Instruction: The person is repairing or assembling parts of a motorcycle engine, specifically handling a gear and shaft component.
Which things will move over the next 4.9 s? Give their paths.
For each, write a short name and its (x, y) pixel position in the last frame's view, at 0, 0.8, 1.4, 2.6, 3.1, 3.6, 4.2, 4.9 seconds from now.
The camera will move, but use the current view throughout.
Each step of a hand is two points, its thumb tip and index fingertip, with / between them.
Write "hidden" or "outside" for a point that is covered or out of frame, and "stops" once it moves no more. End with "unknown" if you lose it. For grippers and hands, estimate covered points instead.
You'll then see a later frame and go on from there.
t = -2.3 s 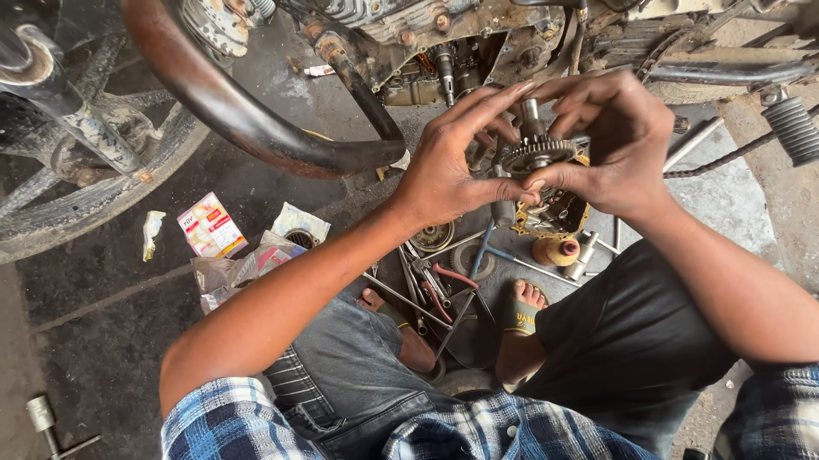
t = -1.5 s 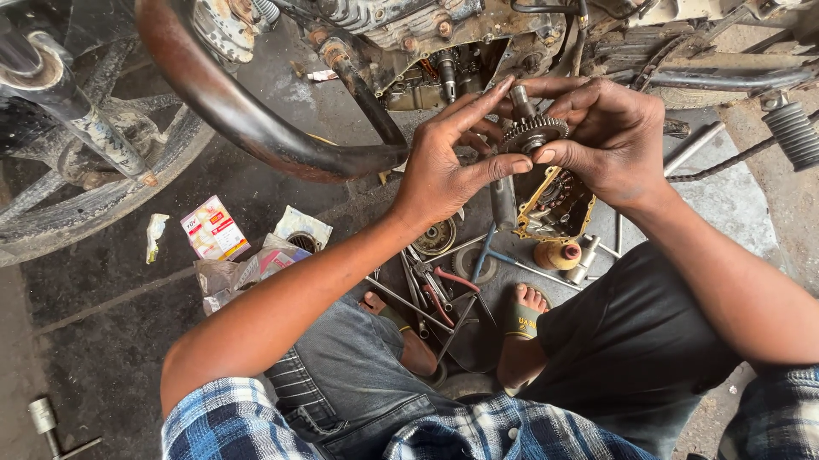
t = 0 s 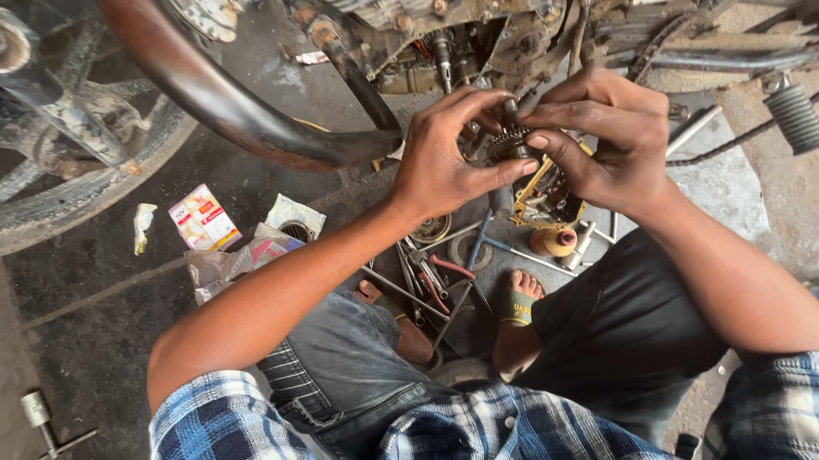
metal gear on a short shaft: (513, 138) (513, 119) (522, 128) (516, 121) (516, 124) (518, 129) (513, 127) (520, 128)
left hand: (531, 168)/(511, 90) (532, 163)/(505, 81) (535, 165)/(514, 80) (533, 157)/(506, 73) (531, 161)/(506, 78) (528, 170)/(512, 84) stops
right hand: (524, 134)/(530, 112) (555, 102)/(557, 95) (586, 94)/(587, 87) (549, 119)/(552, 111) (559, 123)/(526, 110) (549, 95)/(506, 110) (549, 113)/(509, 94) (552, 126)/(515, 78)

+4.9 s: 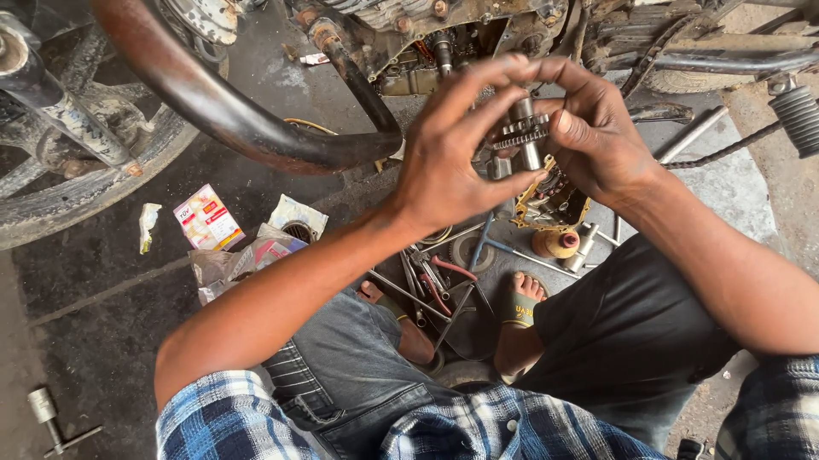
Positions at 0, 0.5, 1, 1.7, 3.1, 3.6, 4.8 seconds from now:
metal gear on a short shaft: (525, 132) (521, 131) (515, 130) (513, 125) (510, 131) (511, 135) (564, 145)
left hand: (537, 169)/(518, 87) (535, 164)/(514, 93) (531, 158)/(513, 90) (522, 147)/(502, 66) (521, 159)/(497, 95) (521, 163)/(498, 95) (571, 174)/(568, 96)
right hand: (557, 130)/(520, 82) (554, 119)/(522, 73) (541, 123)/(521, 77) (560, 115)/(517, 79) (594, 30)/(553, 65) (569, 52)/(525, 90) (621, 69)/(579, 82)

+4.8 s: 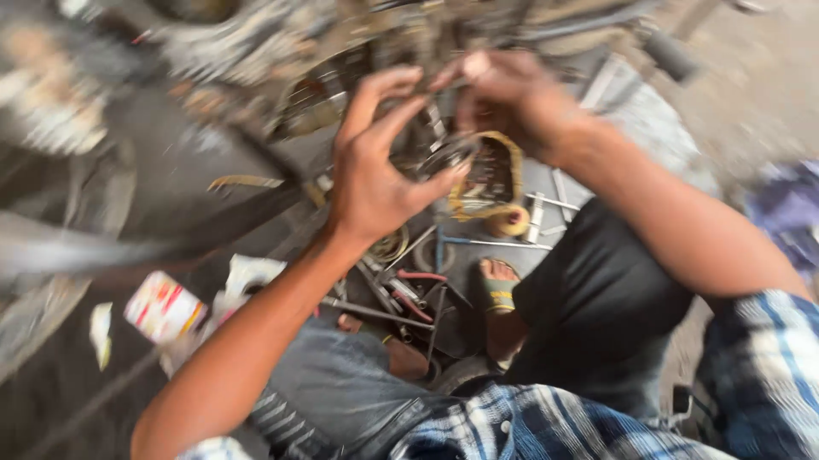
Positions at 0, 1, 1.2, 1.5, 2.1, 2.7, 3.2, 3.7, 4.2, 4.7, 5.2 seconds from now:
metal gear on a short shaft: (445, 147) (459, 160) (442, 152) (423, 147) (412, 148) (408, 151) (399, 128) (402, 137) (419, 147) (422, 146) (426, 148)
left hand: (461, 171)/(432, 102) (469, 176)/(454, 96) (451, 168)/(428, 95) (435, 159)/(393, 99) (424, 165)/(388, 107) (423, 169)/(382, 108) (422, 151)/(375, 92) (427, 157)/(385, 98) (434, 166)/(397, 101) (437, 167)/(404, 99) (440, 172)/(408, 96)
right hand: (472, 64)/(446, 83) (468, 156)/(419, 119) (452, 141)/(425, 107) (485, 60)/(456, 57) (439, 82)/(421, 94) (429, 70)/(404, 103) (449, 29)/(419, 78) (466, 22)/(427, 60) (442, 60)/(413, 95) (428, 98)/(409, 97) (426, 116)/(400, 94)

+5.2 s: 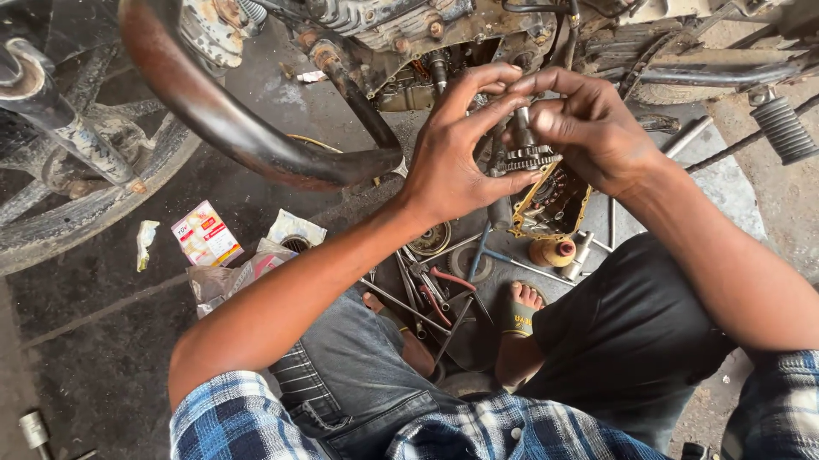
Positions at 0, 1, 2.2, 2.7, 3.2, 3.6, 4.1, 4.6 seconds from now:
metal gear on a short shaft: (526, 152) (522, 149) (521, 130) (520, 142) (535, 138) (522, 149) (510, 116) (523, 136)
left hand: (531, 180)/(529, 95) (530, 176)/(520, 105) (533, 160)/(510, 90) (527, 174)/(520, 101) (540, 166)/(525, 90) (534, 168)/(516, 95) (523, 151)/(502, 81) (531, 160)/(516, 85)
right hand: (539, 120)/(517, 93) (532, 119)/(519, 96) (557, 147)/(551, 142) (532, 160)/(532, 147) (563, 129)/(567, 123) (534, 160)/(549, 139) (566, 140)/(557, 131) (543, 151)/(548, 129)

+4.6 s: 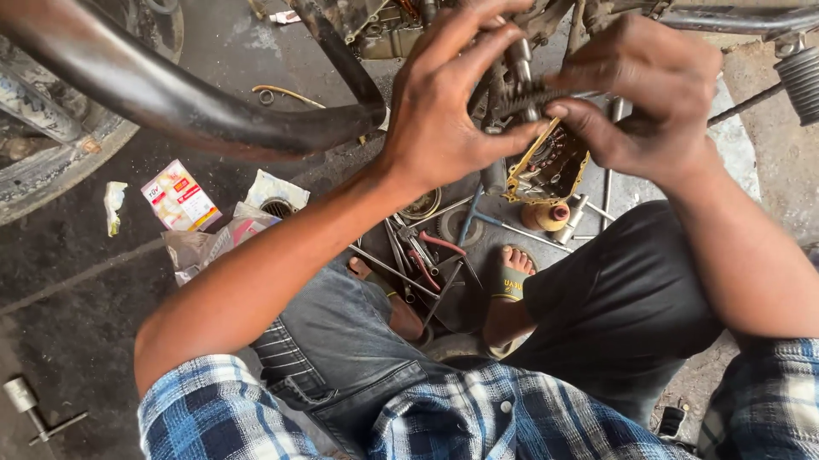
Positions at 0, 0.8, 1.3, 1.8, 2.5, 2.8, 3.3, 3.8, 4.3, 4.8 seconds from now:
metal gear on a short shaft: (525, 92) (517, 83) (526, 110) (509, 95) (515, 81) (513, 66) (518, 105) (500, 67) (500, 102) (451, 161)
left hand: (533, 121)/(517, 30) (528, 121)/(515, 36) (535, 134)/(531, 41) (526, 123)/(512, 35) (532, 130)/(523, 48) (530, 117)/(509, 45) (527, 132)/(523, 44) (523, 109)/(501, 43) (515, 132)/(495, 53) (472, 199)/(478, 130)
right hand: (547, 110)/(554, 83) (553, 90)/(566, 64) (537, 121)/(559, 101) (544, 67)/(557, 59) (561, 95)/(570, 86) (556, 72)/(574, 52) (540, 121)/(534, 100) (568, 72)/(570, 66) (519, 113)/(514, 91) (469, 170)/(460, 154)

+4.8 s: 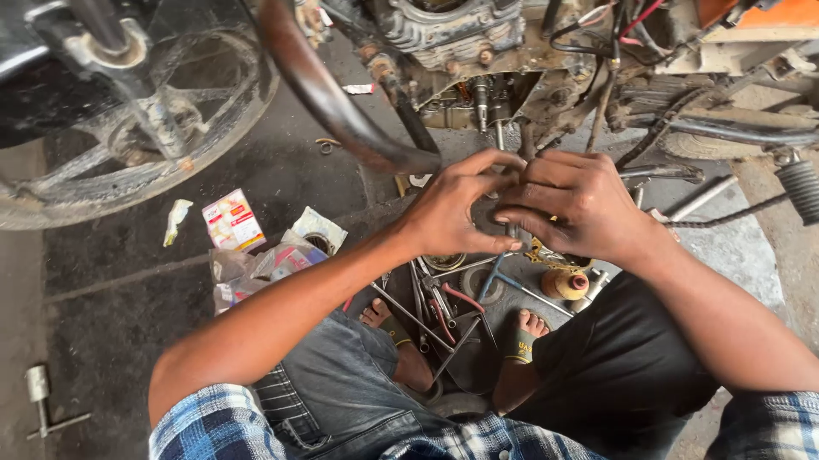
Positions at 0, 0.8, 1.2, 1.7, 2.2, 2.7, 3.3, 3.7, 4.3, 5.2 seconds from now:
metal gear on a short shaft: (496, 211) (560, 147) (568, 142) (564, 155) (563, 154) (565, 164) (586, 156) (554, 154) (577, 165) (578, 169)
left hand: (511, 247)/(523, 188) (573, 186)/(584, 134) (577, 173)/(584, 117) (572, 180)/(583, 122) (574, 182)/(582, 129) (574, 197)/(579, 151) (598, 206)/(601, 140) (586, 188)/(587, 107) (581, 204)/(594, 124) (585, 205)/(593, 127)
right hand: (512, 222)/(507, 206) (586, 144)/(576, 123) (588, 143)/(579, 113) (584, 162)/(571, 135) (585, 158)/(570, 133) (582, 164)/(566, 141) (606, 192)/(583, 157) (609, 203)/(594, 177) (611, 177)/(616, 156) (607, 174)/(608, 165)

